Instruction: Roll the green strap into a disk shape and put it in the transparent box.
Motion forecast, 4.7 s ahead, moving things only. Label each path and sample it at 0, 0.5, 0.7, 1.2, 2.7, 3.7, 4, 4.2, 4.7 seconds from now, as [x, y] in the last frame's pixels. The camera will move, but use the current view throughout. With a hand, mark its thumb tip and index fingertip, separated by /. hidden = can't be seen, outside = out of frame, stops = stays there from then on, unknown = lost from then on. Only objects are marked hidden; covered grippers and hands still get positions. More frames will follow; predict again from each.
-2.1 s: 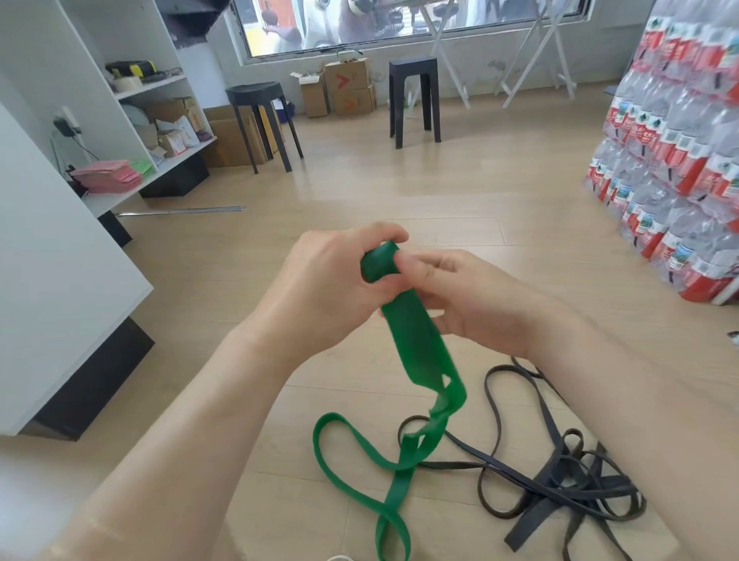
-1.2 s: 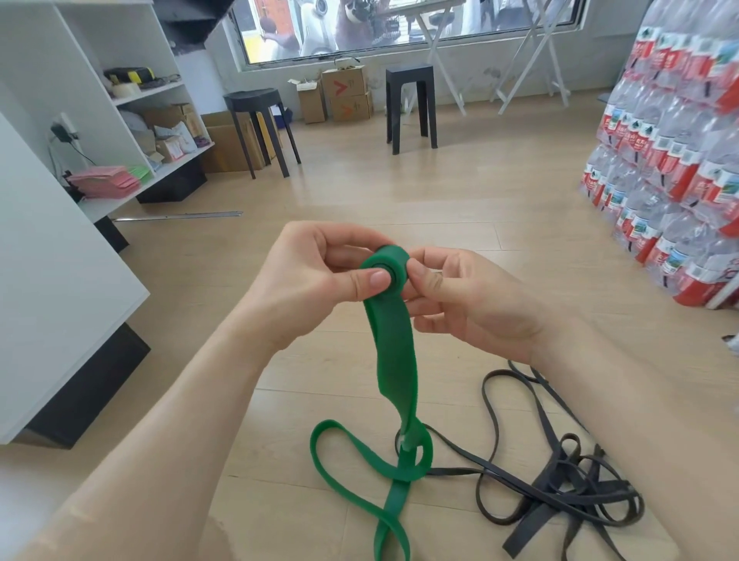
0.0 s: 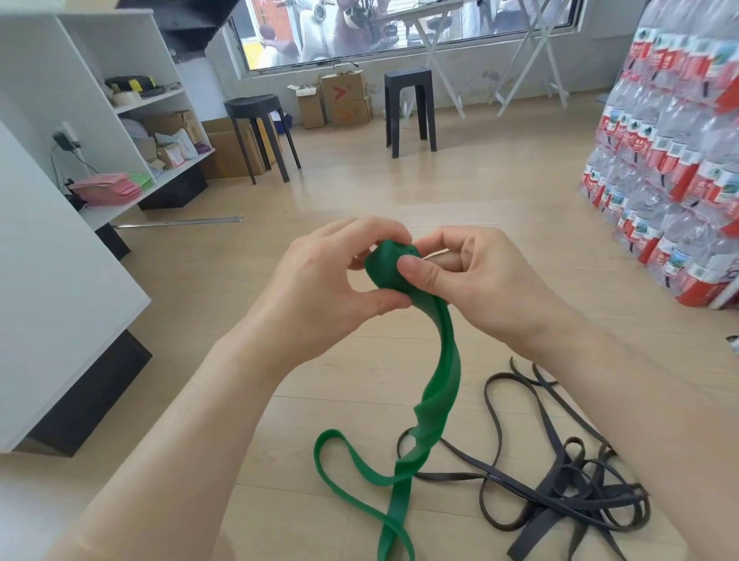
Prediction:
green strap: [446, 347] [415, 351] [411, 353] [390, 346] [387, 285] [393, 298] [396, 297] [396, 295] [399, 330]
left hand: [412, 301]/[412, 238] [401, 345]/[418, 282] [395, 349]/[418, 283] [376, 280]/[377, 247] [283, 378]/[273, 349] [412, 322]/[413, 249] [409, 320]/[419, 245] [389, 314]/[423, 257] [418, 301]/[401, 250]
right hand: [402, 264]/[399, 262] [403, 295]/[377, 308] [394, 288]/[371, 319] [391, 272]/[374, 269] [424, 256]/[420, 222] [409, 295]/[399, 265] [411, 296]/[399, 265] [408, 294]/[395, 274] [416, 277]/[391, 273]

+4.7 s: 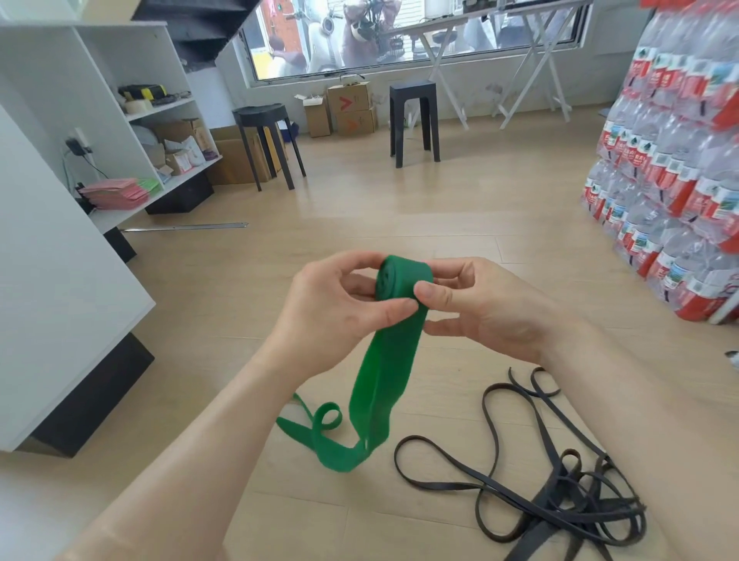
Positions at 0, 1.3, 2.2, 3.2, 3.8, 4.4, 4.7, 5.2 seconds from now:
green strap: [395, 338] [388, 325] [406, 312] [397, 294] [417, 287] [417, 331] [403, 316] [407, 308]
left hand: [414, 310]/[399, 262] [386, 314]/[390, 295] [398, 315]/[404, 279] [392, 290]/[393, 270] [410, 287]/[418, 277] [415, 354]/[421, 310] [399, 334]/[399, 295] [407, 320]/[404, 291]
right hand: [412, 287]/[389, 283] [392, 336]/[396, 296] [411, 323]/[408, 296] [403, 303]/[399, 280] [412, 295]/[414, 281] [409, 337]/[419, 291] [402, 317]/[415, 296] [406, 310]/[404, 294]

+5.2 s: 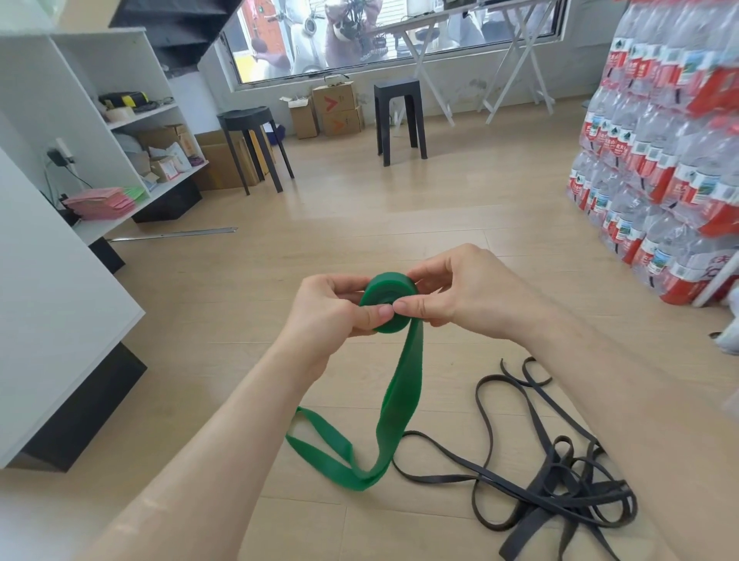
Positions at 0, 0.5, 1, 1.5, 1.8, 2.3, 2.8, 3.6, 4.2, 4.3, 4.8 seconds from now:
green strap: [389, 304] [411, 270] [405, 286] [385, 310] [390, 319] [398, 302] [393, 294] [378, 274] [390, 322] [391, 318] [383, 309]
left hand: [389, 317]/[386, 287] [446, 329]/[420, 276] [394, 303]/[384, 240] [382, 320]/[391, 303] [393, 319]/[394, 318] [390, 306]/[388, 278] [381, 302]/[380, 275] [368, 278]/[366, 246] [382, 333]/[387, 290] [382, 335]/[385, 294] [367, 319]/[379, 292]
right hand: [387, 306]/[385, 290] [410, 257]/[422, 260] [407, 264]/[410, 280] [392, 313]/[383, 250] [386, 335]/[384, 310] [398, 303]/[397, 288] [396, 285]/[392, 276] [389, 274]/[383, 266] [391, 326]/[395, 307] [395, 322]/[398, 300] [391, 315]/[390, 291]

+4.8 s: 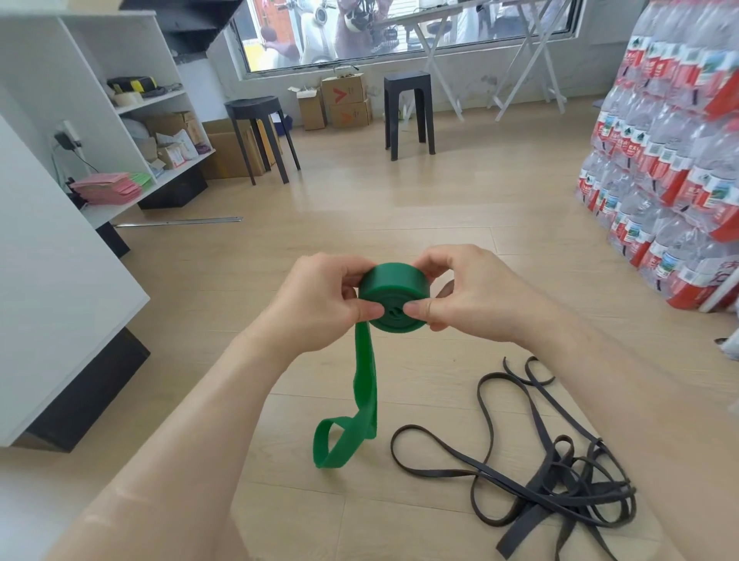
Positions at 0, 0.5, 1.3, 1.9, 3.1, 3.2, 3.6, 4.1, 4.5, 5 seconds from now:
green strap: [394, 300] [404, 304] [394, 274] [402, 313] [392, 288] [389, 293] [395, 330] [397, 306] [396, 295] [400, 277]
left hand: [377, 309]/[390, 282] [395, 325]/[402, 283] [388, 297]/[387, 256] [386, 320]/[390, 303] [382, 303]/[387, 266] [377, 307]/[386, 274] [387, 337]/[387, 316] [386, 323]/[389, 279] [378, 314]/[385, 277] [378, 289]/[357, 266]
right hand: [402, 306]/[401, 282] [415, 310]/[419, 286] [413, 278]/[415, 264] [397, 325]/[413, 299] [407, 298]/[414, 279] [402, 306]/[408, 285] [386, 319]/[386, 309] [400, 313]/[405, 283] [403, 303]/[416, 278] [409, 284]/[418, 266]

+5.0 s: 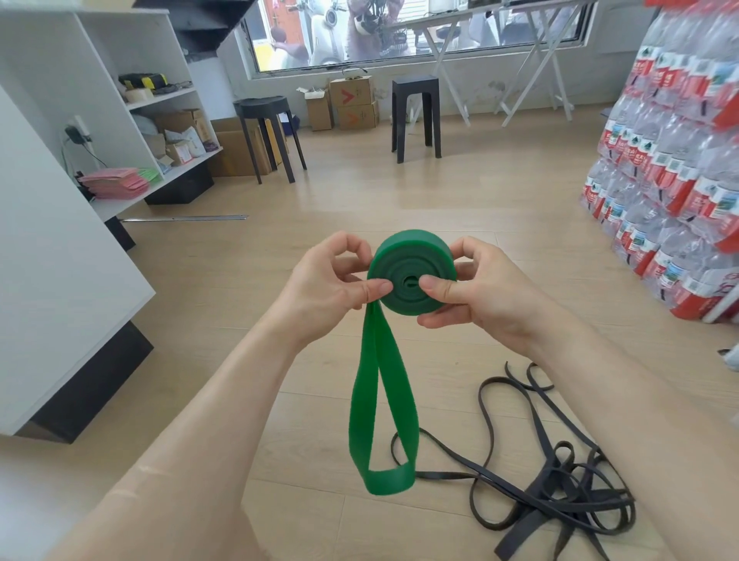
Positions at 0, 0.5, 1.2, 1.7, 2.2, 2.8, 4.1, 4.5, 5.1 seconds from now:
green strap: [409, 278] [407, 272] [411, 322] [410, 306] [405, 285] [400, 276] [408, 322] [408, 312] [401, 338]
left hand: [387, 289]/[367, 266] [399, 292]/[365, 261] [395, 329]/[404, 296] [388, 320]/[369, 291] [389, 296]/[361, 271] [385, 291]/[364, 251] [387, 326]/[394, 290] [388, 324]/[395, 284] [395, 345]/[390, 328]
right hand: [418, 285]/[427, 268] [417, 277]/[425, 263] [408, 328]/[402, 299] [422, 309]/[428, 281] [423, 290]/[430, 268] [416, 284]/[422, 265] [412, 326]/[427, 301] [420, 313]/[431, 293] [401, 347]/[398, 306]

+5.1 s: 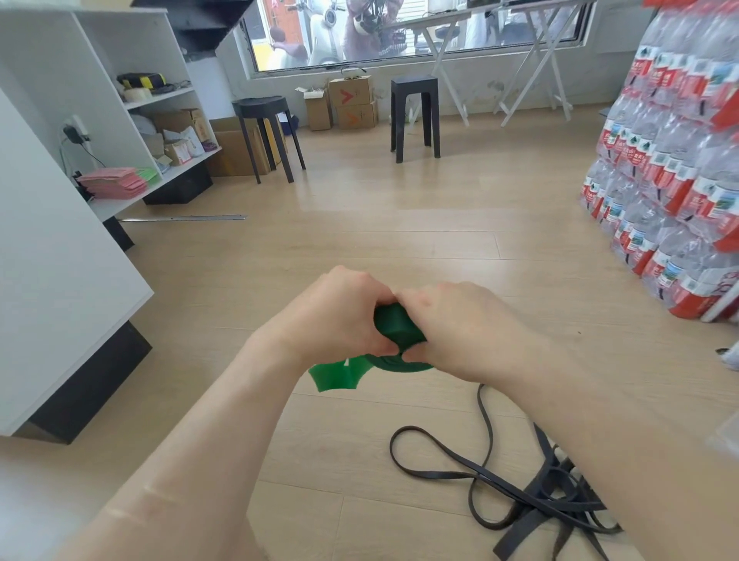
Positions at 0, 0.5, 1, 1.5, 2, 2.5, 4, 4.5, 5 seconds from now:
green strap: [398, 338] [404, 318] [406, 320] [404, 310] [389, 339] [394, 328] [438, 322] [423, 347] [413, 334]
left hand: [393, 345]/[388, 327] [388, 337]/[388, 314] [396, 335]/[385, 296] [390, 329]/[390, 289] [377, 351]/[378, 324] [383, 338]/[384, 311] [326, 312]/[333, 286] [427, 326]/[415, 297] [405, 308]/[390, 298]
right hand: [399, 347]/[396, 306] [411, 328]/[416, 298] [413, 330]/[425, 299] [408, 326]/[423, 297] [396, 358]/[365, 303] [404, 332]/[377, 290] [453, 301]/[452, 280] [431, 326]/[423, 302] [422, 322]/[394, 280]

